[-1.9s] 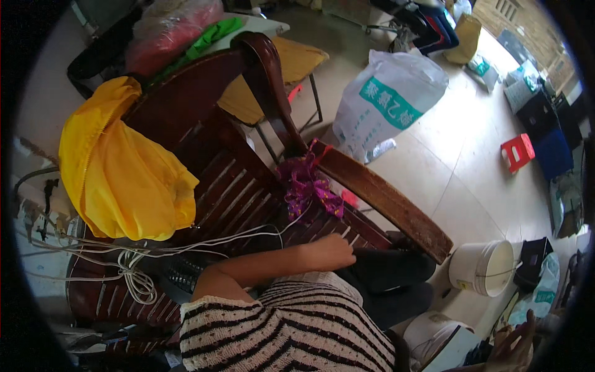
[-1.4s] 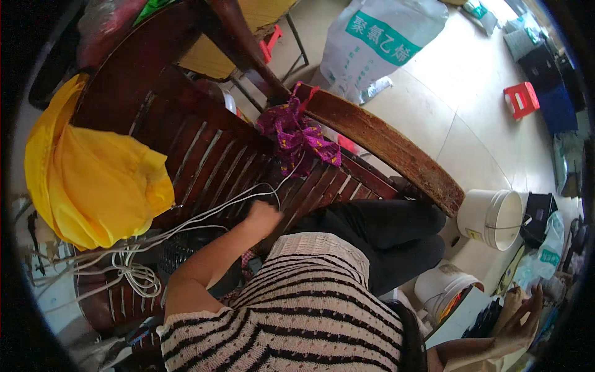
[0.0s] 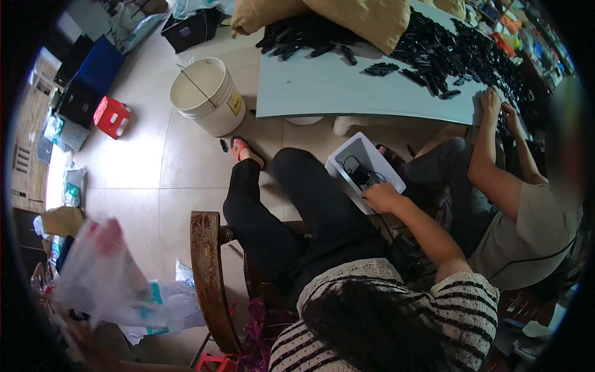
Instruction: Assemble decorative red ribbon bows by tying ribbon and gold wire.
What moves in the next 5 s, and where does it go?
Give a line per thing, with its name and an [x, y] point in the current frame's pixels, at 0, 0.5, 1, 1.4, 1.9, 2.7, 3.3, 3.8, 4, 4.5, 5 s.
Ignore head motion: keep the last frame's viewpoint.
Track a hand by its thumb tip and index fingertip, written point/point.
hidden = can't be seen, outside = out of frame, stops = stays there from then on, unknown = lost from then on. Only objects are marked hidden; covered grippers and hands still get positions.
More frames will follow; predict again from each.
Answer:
large clear plastic bag of red ribbons: [104, 274] [123, 247] [201, 163] [378, 51] [366, 42] [397, 46] outside [349, 6] [342, 14] [302, 1] [314, 52]
small plastic bag of gold wire ties: hidden hidden hidden [397, 43] [369, 92] [505, 5] [416, 50] stops
right hand: [368, 202]/[366, 199] [348, 221]/[362, 210] [361, 230]/[368, 230] outside [339, 92]/[329, 79] unknown

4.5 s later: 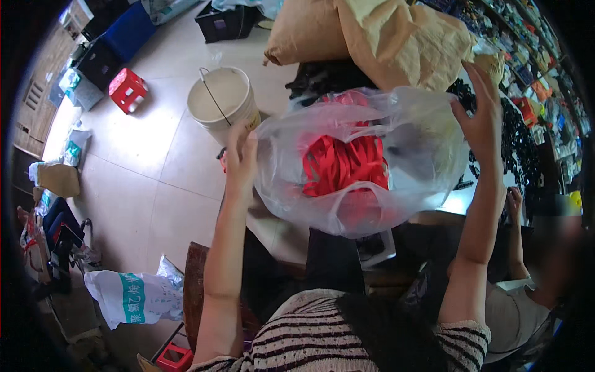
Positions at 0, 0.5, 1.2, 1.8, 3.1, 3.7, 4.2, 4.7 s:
large clear plastic bag of red ribbons: [353, 158] [347, 159] [333, 127] [325, 140] [335, 141] stops
white bucket of red bows with yellow liner: hidden hidden hidden hidden hidden [296, 116] [306, 118] [288, 171]
left hand: [256, 135]/[261, 133] [307, 138]/[306, 98] [320, 48]/[316, 22] [317, 204]/[337, 188] [257, 196]/[249, 179] [278, 152]/[274, 140] [342, 147]/[342, 140] [319, 221]/[319, 211]
right hand: [454, 95]/[457, 74] [388, 162]/[392, 126] [380, 73]/[389, 57] [349, 225]/[347, 219] [390, 165]/[363, 152] [366, 197]/[360, 184] [478, 174]/[477, 167] [348, 226]/[347, 218]

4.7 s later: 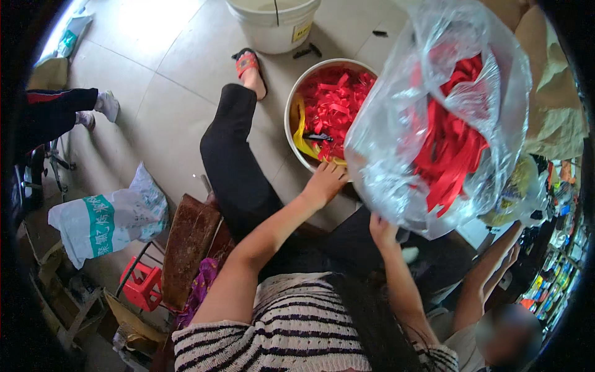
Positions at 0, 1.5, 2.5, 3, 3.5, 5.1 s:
large clear plastic bag of red ribbons: [442, 121] [442, 121] [442, 121] [442, 121] [436, 130] [421, 135]
white bucket of red bows with yellow liner: [330, 113] [299, 185] [311, 169] [361, 227] stops
small black plastic clip: [318, 138] [501, 231] hidden hidden hidden hidden
left hand: [344, 186]/[348, 176] [306, 232]/[325, 209] [310, 214]/[309, 203] [348, 265]/[360, 257] [429, 196]/[430, 187] [412, 149]/[403, 134]
right hand: [376, 208]/[377, 197] [501, 244]/[499, 239] [322, 171]/[327, 149] [392, 262]/[402, 248] [414, 212]/[423, 201] [432, 210]/[437, 204]

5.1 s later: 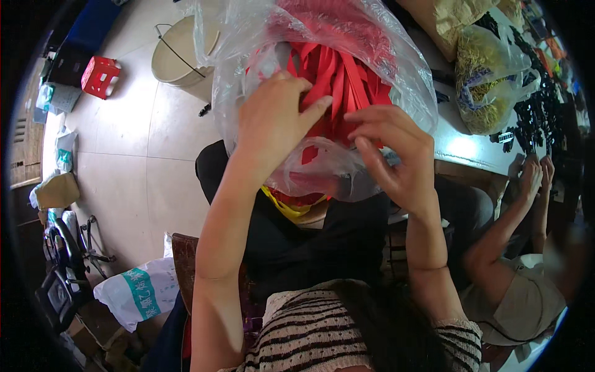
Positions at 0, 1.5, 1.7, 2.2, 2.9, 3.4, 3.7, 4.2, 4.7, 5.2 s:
large clear plastic bag of red ribbons: [325, 84] [326, 83] [330, 75] [317, 90] [312, 94] [312, 94] [312, 94] [319, 93] [337, 75] [334, 67]
red ribbon strip: hidden hidden hidden hidden [345, 137] [285, 192] [327, 215] [272, 171] hidden hidden
left hand: [317, 101]/[304, 93] [294, 6]/outside [315, 104]/[326, 84] [318, 210]/[316, 197] [336, 219]/[336, 200] [275, 165]/[297, 162] [317, 214]/[328, 203] [277, 171]/[288, 160] [344, 137]/[357, 80] [354, 101]/[373, 63]
right hand: [361, 146]/[362, 135] [354, 169]/[343, 132] [347, 206]/[344, 184] [338, 155]/[336, 137] [354, 149]/[360, 143] [322, 289]/[310, 281] [340, 225]/[345, 210] [349, 188]/[344, 153] [400, 166]/[378, 157] [401, 144]/[397, 141]

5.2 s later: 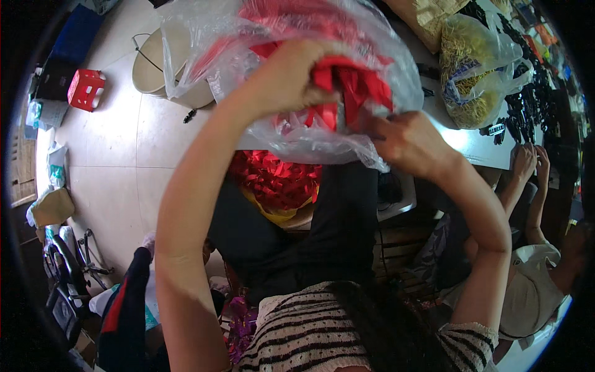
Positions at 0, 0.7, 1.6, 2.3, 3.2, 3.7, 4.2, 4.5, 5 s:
large clear plastic bag of red ribbons: [307, 70] [305, 40] [315, 49] [304, 75] stops
red ribbon strip: hidden hidden hidden [329, 181] [270, 203] [288, 238] [312, 215] [305, 216] [306, 212]
left hand: [328, 105]/[347, 62] [296, 134]/[317, 71] [311, 43]/[311, 24] [313, 204]/[327, 203] [252, 194]/[269, 182] [278, 191]/[293, 181] [311, 214]/[326, 223] [305, 217]/[320, 223] [304, 212]/[320, 217]
right hand: [383, 145]/[378, 142] [443, 114]/[421, 84] [389, 129]/[388, 113] [325, 190]/[333, 185] [326, 229]/[319, 215] [341, 260]/[337, 247] [351, 236]/[376, 123] [379, 311]/[455, 87] [395, 226]/[437, 83]

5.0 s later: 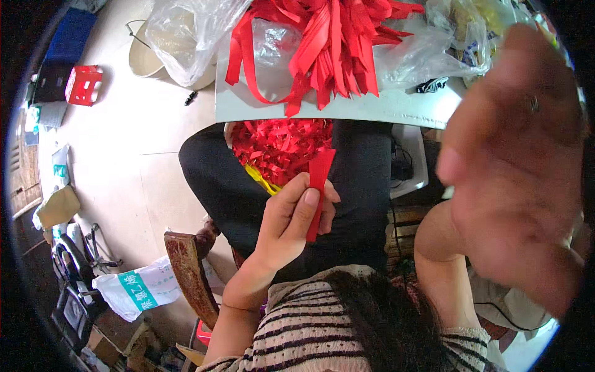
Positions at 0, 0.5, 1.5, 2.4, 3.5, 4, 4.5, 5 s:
small plastic bag of gold wire ties: [474, 33] [474, 33] [474, 33] [474, 33] [474, 33] [474, 33] [519, 56] [523, 92]
red ribbon strip: [317, 191] [333, 173] [315, 156] [332, 202] [311, 216] [311, 209] [408, 193] [424, 126]
left hand: [315, 190]/[332, 197] [321, 196]/[335, 187] [307, 199]/[307, 162] [326, 211]/[326, 198] [323, 220]/[321, 199] [316, 203]/[311, 195] [404, 188]/[415, 174] [429, 95]/[436, 91]
right hand: [455, 202]/[465, 41] [319, 178]/[337, 175] [322, 194]/[323, 167] [342, 211]/[334, 199] [341, 207]/[340, 194] [431, 96]/[427, 76] [506, 88]/[505, 74] [474, 154]/[482, 141]

